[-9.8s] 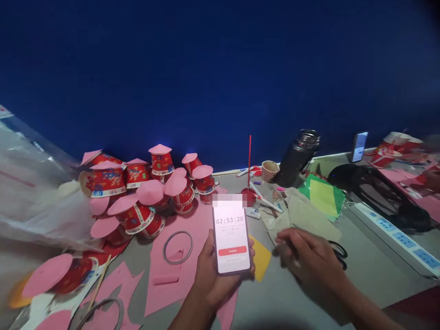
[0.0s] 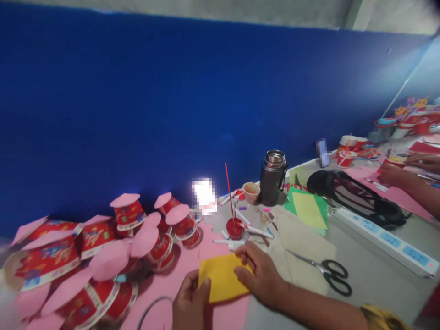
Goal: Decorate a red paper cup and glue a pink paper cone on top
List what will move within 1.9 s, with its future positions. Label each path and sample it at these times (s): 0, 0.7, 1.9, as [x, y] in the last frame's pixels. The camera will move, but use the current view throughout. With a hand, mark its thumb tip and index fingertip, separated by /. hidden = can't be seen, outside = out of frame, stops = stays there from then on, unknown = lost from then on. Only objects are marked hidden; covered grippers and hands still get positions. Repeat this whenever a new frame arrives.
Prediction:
left hand: [208, 273]/[205, 269] [209, 275]/[204, 270] outside
right hand: [236, 266]/[236, 257] [239, 258]/[242, 260] [240, 279]/[242, 281]

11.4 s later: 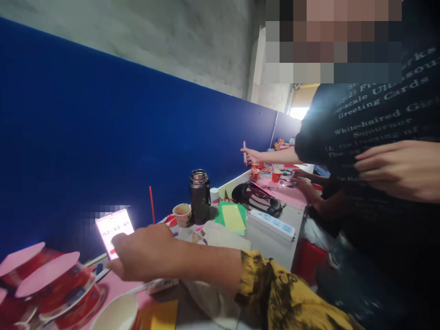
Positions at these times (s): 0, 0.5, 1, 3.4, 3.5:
right hand: [107, 273]/[115, 259] outside outside outside outside

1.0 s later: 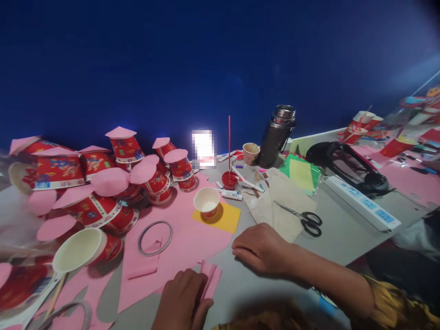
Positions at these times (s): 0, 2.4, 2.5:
right hand: [233, 252]/[235, 257] [218, 271]/[225, 280] [217, 272]/[225, 280]

